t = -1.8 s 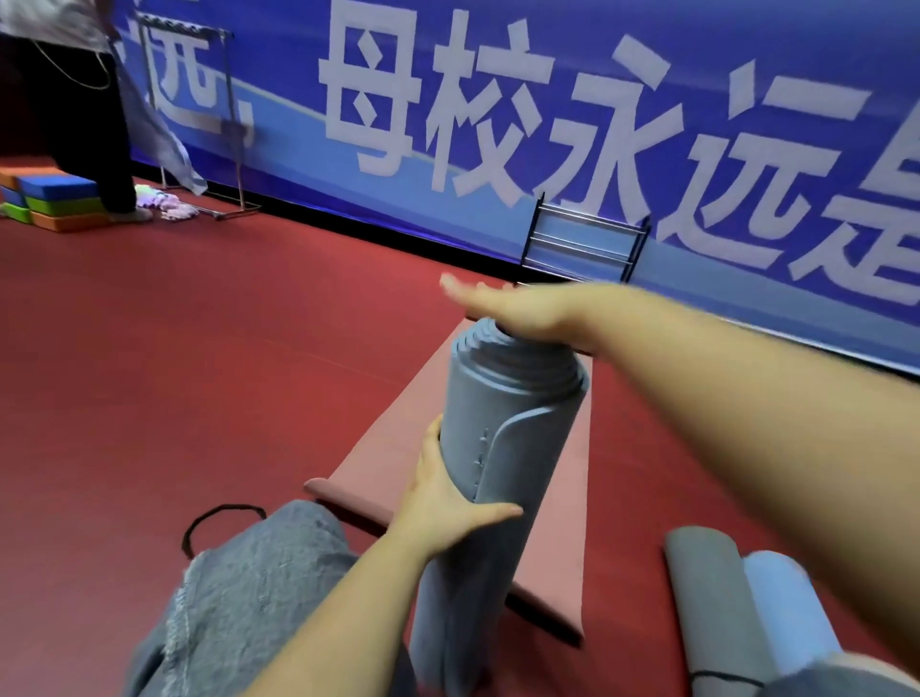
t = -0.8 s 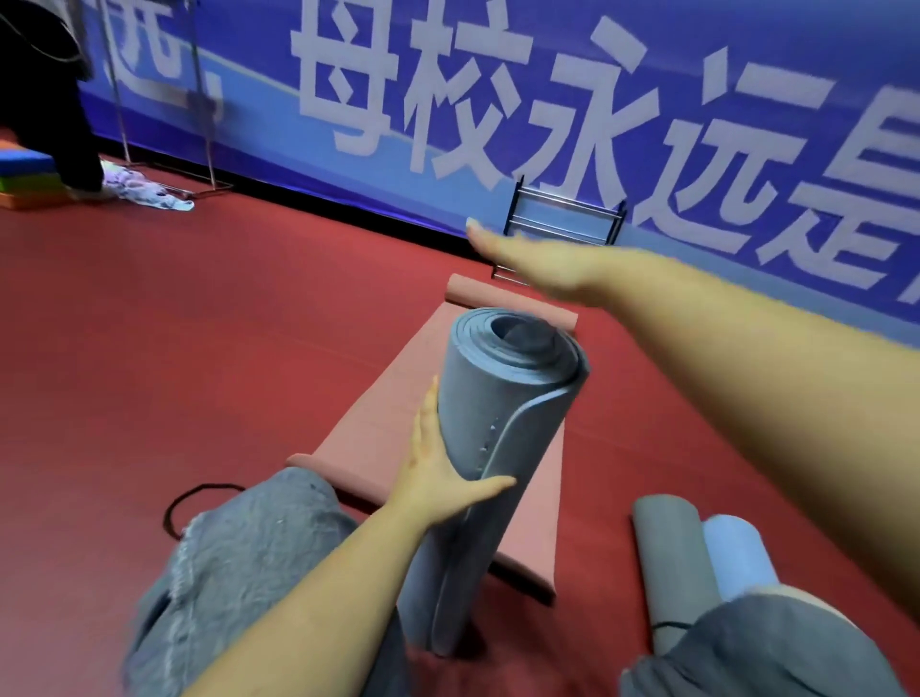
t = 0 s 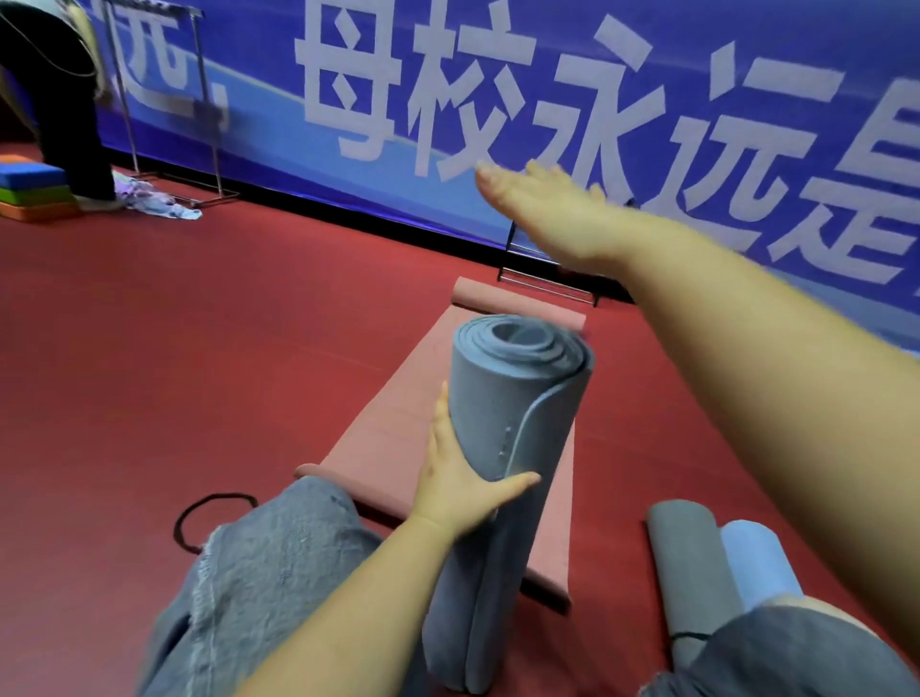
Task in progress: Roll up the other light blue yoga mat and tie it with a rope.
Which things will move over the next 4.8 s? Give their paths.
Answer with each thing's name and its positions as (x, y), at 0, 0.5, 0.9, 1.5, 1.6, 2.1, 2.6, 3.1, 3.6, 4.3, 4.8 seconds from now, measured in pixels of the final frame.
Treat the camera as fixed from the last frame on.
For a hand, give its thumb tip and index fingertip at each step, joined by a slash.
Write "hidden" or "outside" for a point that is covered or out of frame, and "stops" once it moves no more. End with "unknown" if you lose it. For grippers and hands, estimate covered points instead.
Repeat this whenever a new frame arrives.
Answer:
light blue rolled yoga mat: (496, 496) (530, 498) (531, 510) (486, 473) (475, 463) (378, 458) (341, 493) (338, 498) (384, 440) (544, 515) (543, 540)
black rope loop: hidden hidden hidden hidden hidden (304, 549) (304, 549) (274, 532) (292, 353) (566, 334) (546, 341)
left hand: (543, 476)/(450, 376) (568, 508)/(492, 394) (582, 498)/(489, 386) (468, 391)/(435, 336) (440, 386)/(412, 338) (310, 409)/(304, 412) (284, 536)/(282, 531) (247, 533)/(246, 533) (291, 378)/(292, 369) (554, 308)/(575, 306) (636, 408)/(595, 352)
right hand: (471, 181)/(483, 179) (533, 191)/(531, 171) (563, 262)/(547, 262) (459, 378)/(504, 310) (432, 363)/(464, 302) (291, 389)/(301, 348) (258, 444)/(263, 417) (253, 455)/(255, 430) (320, 383)/(330, 344) (548, 406)/(608, 359) (555, 426)/(677, 352)

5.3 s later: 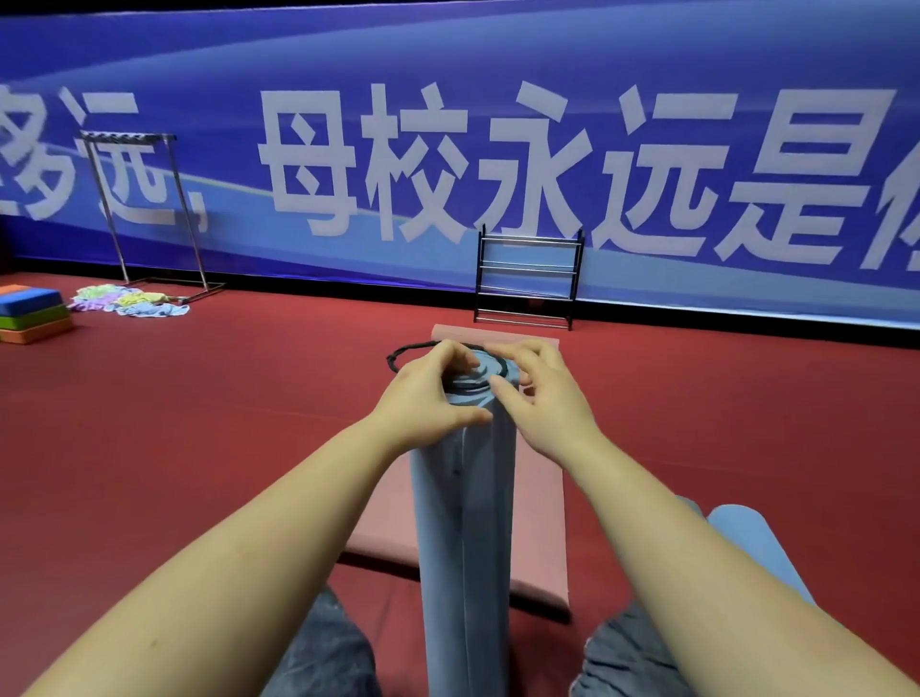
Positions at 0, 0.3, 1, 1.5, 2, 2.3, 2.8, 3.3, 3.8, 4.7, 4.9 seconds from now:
light blue rolled yoga mat: (466, 532) (466, 542) (465, 533) (471, 542) (465, 544) (465, 544) (466, 537) (457, 504) (447, 503) (465, 504) (452, 501)
black rope loop: (438, 359) (452, 370) (472, 389) (478, 385) (464, 393) (469, 396) (460, 420) (442, 403) (457, 410) (492, 430) (470, 412)
left hand: (489, 416)/(472, 370) (491, 418)/(475, 379) (470, 408)/(462, 388) (481, 428)/(480, 397) (437, 377)/(416, 374) (411, 373)/(415, 381) (405, 411)/(411, 419) (392, 389)/(404, 365) (466, 412)/(445, 376) (489, 430)/(469, 379) (471, 410)/(454, 355)
right hand: (491, 379)/(483, 349) (486, 388)/(492, 387) (494, 428)/(495, 425) (482, 429)/(473, 356) (471, 426)/(468, 369) (477, 428)/(477, 372) (475, 432)/(477, 377) (453, 418)/(455, 367) (468, 416)/(456, 345) (489, 377)/(492, 383) (472, 346)/(465, 375)

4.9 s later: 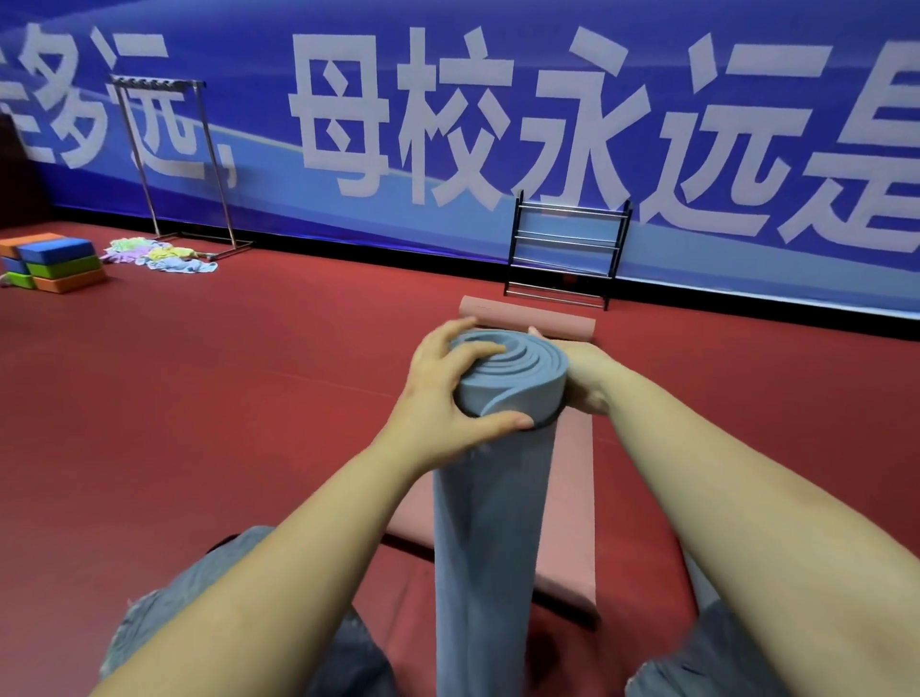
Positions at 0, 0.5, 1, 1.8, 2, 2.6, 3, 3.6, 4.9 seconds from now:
light blue rolled yoga mat: (492, 520) (493, 532) (480, 510) (472, 477) (471, 477) (470, 470) (496, 480) (485, 480) (461, 470)
black rope loop: (525, 421) (499, 417) (482, 453) (475, 449) (477, 464) (474, 480) (498, 490) (486, 535) (460, 520)
left hand: (527, 419)/(505, 346) (435, 371)/(432, 395) (426, 456)/(418, 461) (441, 439)/(446, 461) (453, 429)/(445, 449) (433, 422)/(444, 437) (452, 448)/(452, 453) (438, 522)/(444, 526) (418, 510)/(422, 508)
right hand: (522, 332)/(511, 366) (548, 368)/(550, 381) (531, 439)/(519, 438) (527, 470)/(509, 446) (541, 445)/(519, 457) (527, 427)/(523, 445) (550, 457)/(548, 457) (528, 509)/(527, 510) (506, 498)/(501, 496)

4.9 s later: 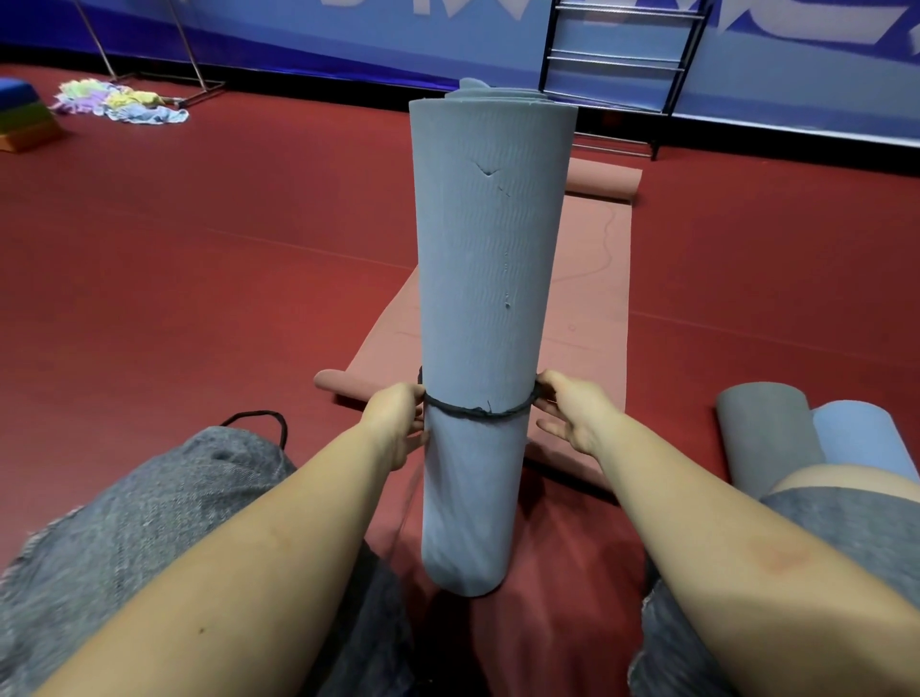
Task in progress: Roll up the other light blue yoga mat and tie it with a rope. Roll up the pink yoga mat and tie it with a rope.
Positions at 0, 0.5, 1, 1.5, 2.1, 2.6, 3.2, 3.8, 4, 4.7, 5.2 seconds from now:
light blue rolled yoga mat: (480, 352) (475, 354) (486, 353) (619, 180) (829, 360) (848, 557) (844, 562) (832, 418) stops
black rope loop: (479, 412) (474, 403) (485, 396) (666, 178) outside (919, 508) (916, 512) (852, 516) stops
left hand: (427, 399)/(430, 397) (428, 358)/(441, 353) (458, 334)/(441, 332) (670, 76)/(624, 95) outside/(913, 284) outside/(910, 499) (907, 529)/(888, 480) (858, 396)/(869, 342) (704, 309)/(717, 256) (443, 407)/(455, 377) (456, 418)/(453, 418)
right hand: (536, 384)/(530, 381) (528, 352)/(520, 360) (513, 361)/(533, 338) (739, 95)/(754, 104) outside outside outside (897, 406)/outside (781, 314)/(802, 281) (495, 422)/(505, 402) (530, 451)/(529, 447)

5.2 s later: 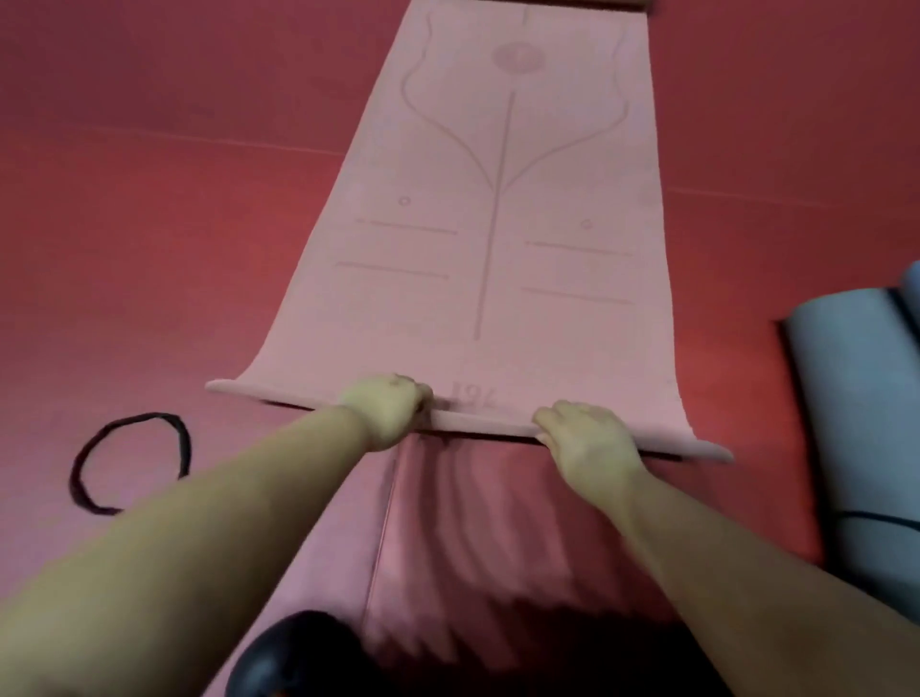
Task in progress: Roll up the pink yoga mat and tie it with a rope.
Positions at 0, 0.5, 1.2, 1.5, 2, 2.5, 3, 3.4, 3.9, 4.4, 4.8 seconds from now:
pink yoga mat: (496, 194) (520, 236) (515, 268) (513, 266) (515, 268) (512, 271) (513, 267) (514, 264) stops
left hand: (431, 414)/(427, 407) (482, 476)/(479, 464) (478, 457)/(472, 447) (485, 472)/(480, 477) (504, 469)/(485, 473) (499, 444)/(481, 435) (494, 449)/(488, 434) (492, 450)/(482, 441) (491, 443)/(482, 433) (494, 397)/(489, 391) (501, 407)/(489, 390)
right hand: (549, 448)/(548, 444) (597, 481)/(603, 479) (567, 491)/(554, 471) (561, 508)/(558, 489) (549, 491)/(556, 477) (549, 451)/(555, 447) (557, 455)/(556, 456) (539, 482)/(549, 458) (537, 441)/(544, 432) (544, 404)/(551, 398) (547, 441)/(561, 418)

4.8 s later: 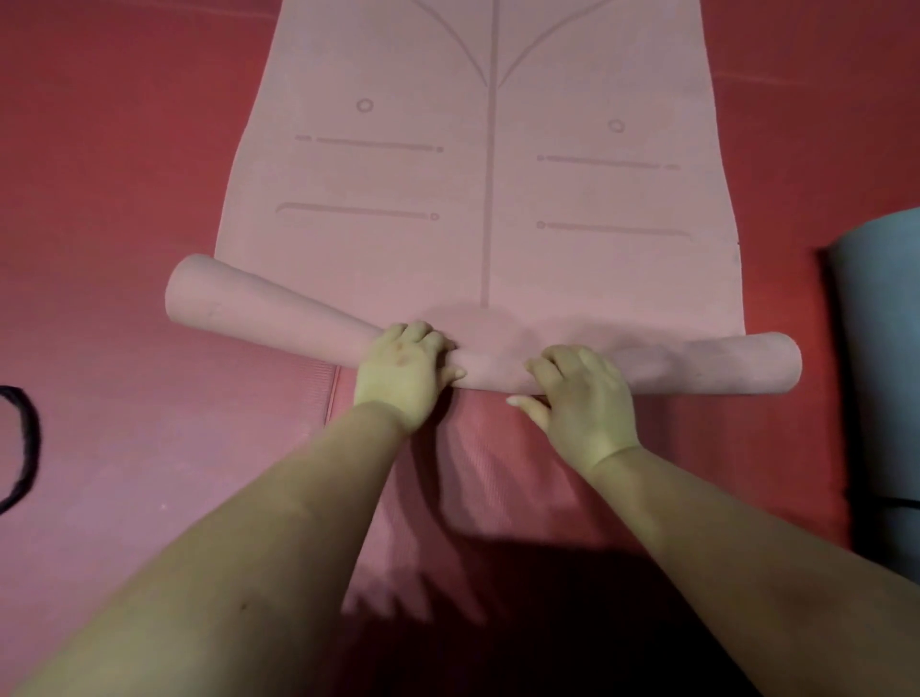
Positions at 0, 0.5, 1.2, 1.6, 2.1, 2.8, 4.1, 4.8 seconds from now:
pink yoga mat: (489, 170) (489, 164) (488, 154) (491, 143) (490, 134) (494, 121) (505, 261) (509, 253)
left hand: (459, 366)/(445, 343) (446, 382)/(432, 357) (452, 348)/(434, 337) (463, 299)/(448, 281) (462, 291)/(459, 256) (452, 304)/(452, 255) (483, 457)/(478, 410) (483, 437)/(486, 389)
right hand: (519, 408)/(538, 379) (526, 402)/(538, 378) (522, 340)/(524, 319) (525, 317)/(526, 292) (526, 327)/(539, 296) (526, 291)/(530, 259) (550, 477)/(550, 437) (539, 468)/(549, 422)

